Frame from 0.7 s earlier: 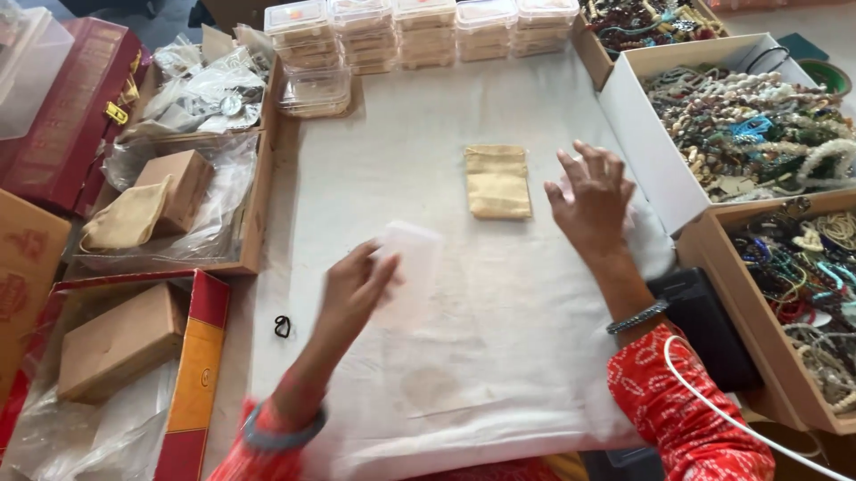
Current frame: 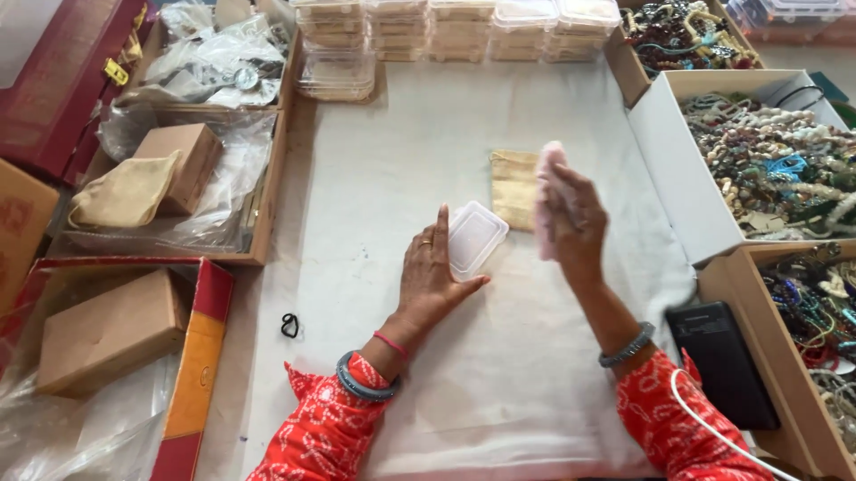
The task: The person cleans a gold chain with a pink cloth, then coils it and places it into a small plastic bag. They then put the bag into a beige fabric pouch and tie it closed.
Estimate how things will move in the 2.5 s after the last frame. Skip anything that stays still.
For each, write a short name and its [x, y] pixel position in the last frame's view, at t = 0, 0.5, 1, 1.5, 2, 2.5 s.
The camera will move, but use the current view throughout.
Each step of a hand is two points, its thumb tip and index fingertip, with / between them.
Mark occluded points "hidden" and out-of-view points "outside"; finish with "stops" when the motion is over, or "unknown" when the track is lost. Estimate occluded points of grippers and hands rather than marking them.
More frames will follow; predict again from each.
pink cloth: [550, 198] [476, 232] [480, 231] [491, 207] [502, 206] [507, 204]
left hand: [489, 283]/[440, 205] [470, 270]/[431, 199] [473, 279]/[435, 196] [482, 280]/[449, 199] [472, 246]/[457, 212] [468, 242]/[468, 217]
right hand: [546, 195]/[548, 172] [458, 249]/[453, 222] [460, 248]/[455, 220] [485, 226]/[485, 202] [490, 237]/[488, 204] [497, 240]/[495, 206]

